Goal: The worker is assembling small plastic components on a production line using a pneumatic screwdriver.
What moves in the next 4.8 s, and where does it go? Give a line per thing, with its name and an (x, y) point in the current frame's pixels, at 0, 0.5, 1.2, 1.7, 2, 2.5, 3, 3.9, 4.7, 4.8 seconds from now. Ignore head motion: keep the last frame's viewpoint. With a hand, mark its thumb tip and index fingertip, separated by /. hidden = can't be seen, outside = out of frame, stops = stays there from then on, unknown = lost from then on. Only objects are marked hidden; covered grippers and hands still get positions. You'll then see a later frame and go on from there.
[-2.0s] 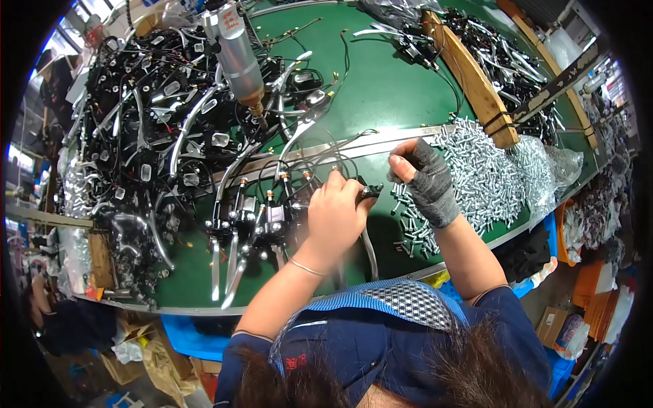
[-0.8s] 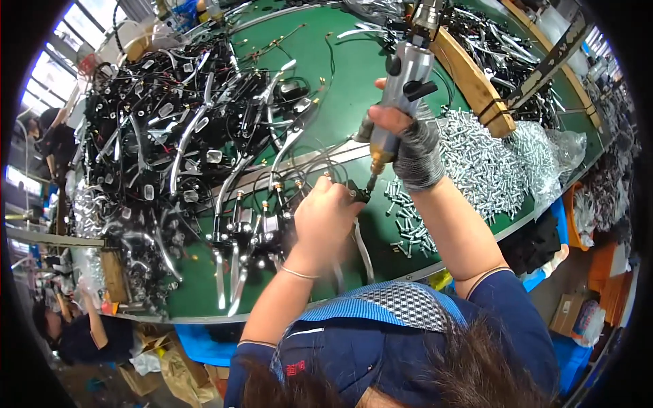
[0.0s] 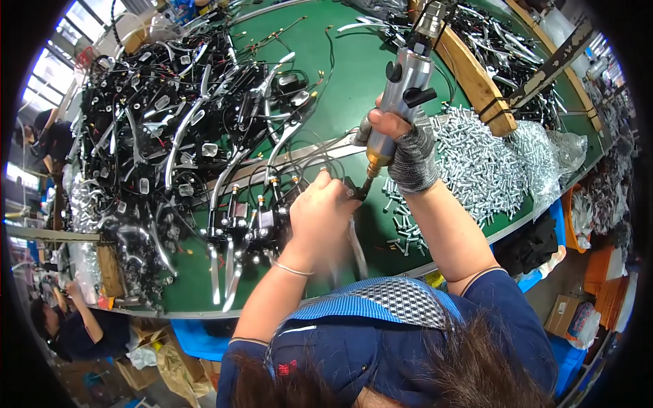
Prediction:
silver pneumatic screwdriver: (400, 100) (392, 102) (386, 112) (382, 111) (386, 134) (367, 125) (346, 125) (377, 145) (169, 111) (169, 111)
black and silver brake lever: (349, 206) (350, 207) (349, 212) (347, 203) (362, 206) (358, 198) (362, 197) (365, 208) (349, 215) (346, 212)
bunch of brake levers: (280, 226) (280, 226) (280, 226) (280, 226) (280, 226) (280, 226) (280, 226) (280, 226) (280, 226) (309, 228)
bunch of brake levers: (230, 238) (230, 238) (230, 238) (230, 238) (230, 238) (230, 238) (230, 238) (230, 238) (253, 246) (255, 241)
left hand: (353, 204)/(340, 195) (357, 203)/(343, 195) (360, 209)/(345, 202) (357, 198)/(343, 192) (369, 201)/(353, 196) (369, 194)/(352, 186) (372, 199)/(356, 191) (372, 206)/(356, 197) (251, 282)/(230, 273) (264, 274)/(244, 266)
right hand: (375, 113)/(379, 93) (363, 119)/(365, 95) (357, 129)/(358, 104) (374, 123)/(367, 100) (388, 123)/(376, 102) (363, 120)/(357, 88) (352, 116)/(344, 86) (383, 141)/(370, 110) (361, 245)/(352, 230) (341, 240)/(332, 235)

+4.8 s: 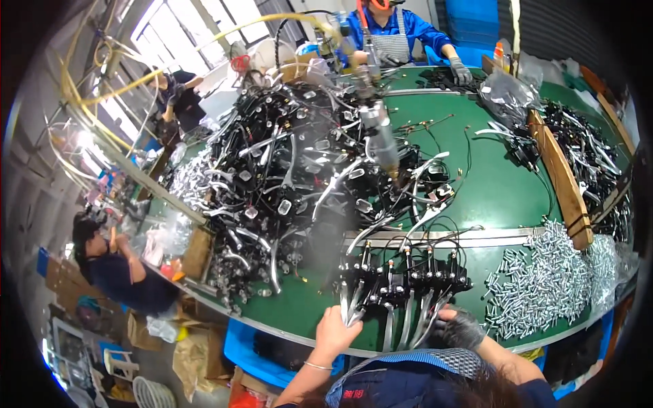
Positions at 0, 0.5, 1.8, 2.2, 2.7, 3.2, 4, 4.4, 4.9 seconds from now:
bunch of brake levers: (423, 293) (442, 292) (466, 286) (534, 214) (594, 121) (584, 142) (584, 142) hidden hidden
bunch of brake levers: (362, 291) (368, 294) (371, 295) (376, 294) (345, 290) (356, 300) (527, 250) (584, 134) (575, 131)
black and silver brake lever: (437, 204) (437, 204) (437, 204) (437, 204) (437, 204) (437, 204) (437, 204) (448, 212) (427, 201)
black and silver brake lever: hidden hidden hidden hidden hidden hidden (526, 148) (526, 148) (515, 135)
black and silver brake lever: hidden hidden hidden hidden hidden hidden (531, 153) (531, 153) (522, 138)
left hand: (359, 321)/(343, 308) (391, 326)/(394, 320) (383, 324)/(391, 313) (380, 322)/(388, 313) (355, 321)/(358, 309) (385, 314)/(381, 296) (467, 299)/(472, 276) (454, 259)/(456, 245) (412, 236)/(406, 228)
right hand: (440, 311)/(430, 306) (414, 316)/(404, 315) (464, 319)/(453, 305) (527, 258)/(518, 235) (589, 120)/(589, 126) (487, 274)/(481, 267) (504, 253)/(492, 253) (585, 120)/(581, 125) (501, 142)/(504, 124)

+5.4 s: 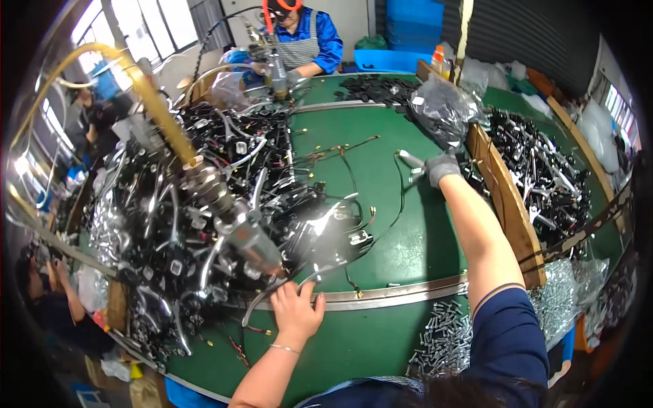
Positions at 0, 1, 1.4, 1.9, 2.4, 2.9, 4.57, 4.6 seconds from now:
black and silver brake lever: (434, 168) (317, 353) (302, 359) (298, 361) (298, 358) (303, 358) (297, 364) (297, 364)
black and silver brake lever: (441, 173) (349, 340) (349, 340) (349, 340) (353, 338) (332, 347) (322, 364) (322, 364)
black and silver brake lever: (449, 173) (366, 354) (371, 346) (388, 344) (345, 367) stops
left hand: (319, 297)/(309, 286) (314, 336)/(298, 321) (316, 338)/(304, 315) (316, 351)/(313, 338) (298, 335)/(298, 328) (343, 349)/(341, 335) (234, 358)/(232, 354) (227, 361)/(225, 356)
right hand: (430, 173)/(432, 168) (364, 379)/(362, 365) (366, 371)/(365, 362) (387, 365)/(385, 351) (352, 379)/(351, 364) (362, 388)/(360, 374) (396, 353)/(396, 344) (394, 354)/(394, 344)

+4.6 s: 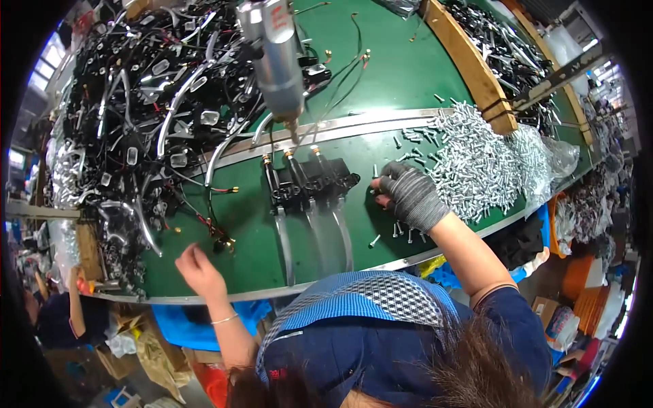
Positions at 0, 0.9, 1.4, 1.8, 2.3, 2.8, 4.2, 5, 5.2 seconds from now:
silver pneumatic screwdriver: (273, 59) (273, 59) (273, 59) (273, 59) (273, 59) (273, 59) (346, 93) (318, 100) (306, 102)
small black clamp: hidden (217, 249) (319, 205) (317, 209) (310, 212) (289, 182) (291, 182) (293, 187) hidden
small silver screws: (379, 184) (355, 194) (336, 203) (326, 202) (308, 191) (291, 182) (291, 181) hidden hidden
left hand: (205, 247)/(202, 243) (217, 255)/(207, 248) (316, 218)/(312, 202) (316, 219)/(312, 204) (302, 227)/(304, 216) (291, 194)/(283, 176) (293, 192)/(284, 181) stops
right hand: (382, 198)/(380, 187) (382, 172)/(380, 165) (349, 199)/(346, 192) (335, 199)/(335, 189) (313, 223)/(307, 207) (285, 111)/(325, 47) (315, 101)/(326, 75) (287, 105)/(292, 88) (287, 108)/(283, 87)

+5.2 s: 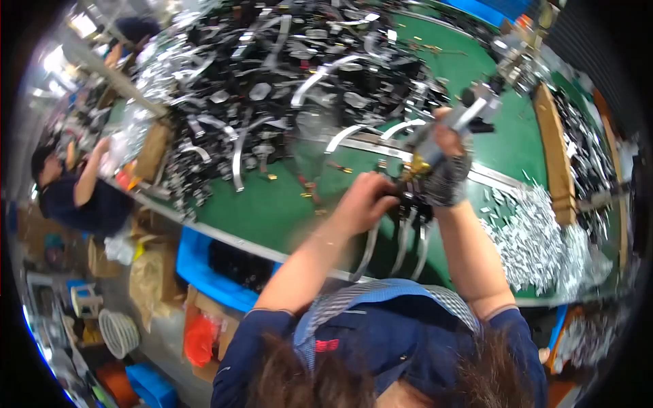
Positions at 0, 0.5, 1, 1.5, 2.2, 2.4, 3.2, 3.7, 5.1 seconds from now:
silver pneumatic screwdriver: (449, 131) (441, 72) (441, 72) (441, 72) (441, 72) (441, 72) (441, 72) (441, 72) (433, 71)
small black clamp: hidden hidden hidden (280, 198) (288, 186) (338, 199) (426, 217) (425, 222) (419, 194)
small silver screws: hidden hidden hidden hidden (505, 199) (496, 201) (440, 214) (437, 220) (422, 192)
left hand: (394, 200)/(392, 188) (260, 167)/(253, 165) (279, 192)/(275, 192) (282, 199)/(273, 196) (292, 192)/(286, 184) (342, 200)/(338, 188) (418, 224)/(423, 210) (419, 230)/(423, 217) (421, 204)/(417, 190)
right hand: (444, 128)/(440, 110) (505, 193)/(510, 181) (499, 215)/(500, 210) (500, 218)/(503, 212) (501, 204)/(503, 201) (491, 205)/(491, 202) (445, 216)/(442, 215) (442, 214)/(449, 207) (414, 99)/(452, 65)

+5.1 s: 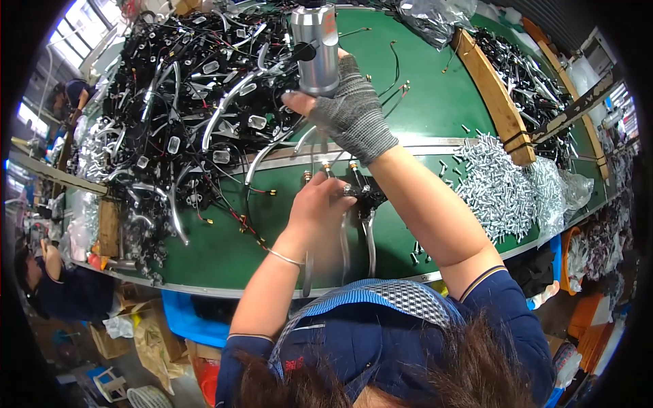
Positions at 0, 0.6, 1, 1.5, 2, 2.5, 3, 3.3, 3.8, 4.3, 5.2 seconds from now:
silver pneumatic screwdriver: (317, 63) (394, 106) (392, 109) (379, 107) (371, 109) (357, 73) (335, 37) stops
black and silver brake lever: (339, 201) (330, 204) (331, 204) (327, 205) (326, 207) (327, 208) (323, 215) stops
small black clamp: hidden hidden hidden hidden hidden hidden hidden hidden hidden (196, 203) (224, 240)
small silver screws: (348, 189) (333, 189) (334, 190) hidden hidden hidden hidden hidden hidden hidden hidden
left hand: (351, 200)/(342, 188) (336, 202)/(328, 191) (335, 202)/(328, 191) (336, 202)/(326, 192) (337, 201)/(326, 194) (327, 206)/(321, 195) (201, 244)/(199, 241) (196, 237)/(192, 234) (200, 233)/(194, 229) (215, 209)/(207, 207) (234, 241)/(227, 235)
right hand: (290, 105)/(328, 50) (370, 106)/(381, 86) (368, 108)/(376, 92) (356, 106)/(364, 86) (334, 119)/(343, 109) (358, 112)/(363, 82) (385, 139)/(396, 130) (410, 129)/(411, 125) (459, 127)/(457, 122) (467, 129)/(463, 123) (466, 131)/(467, 126)

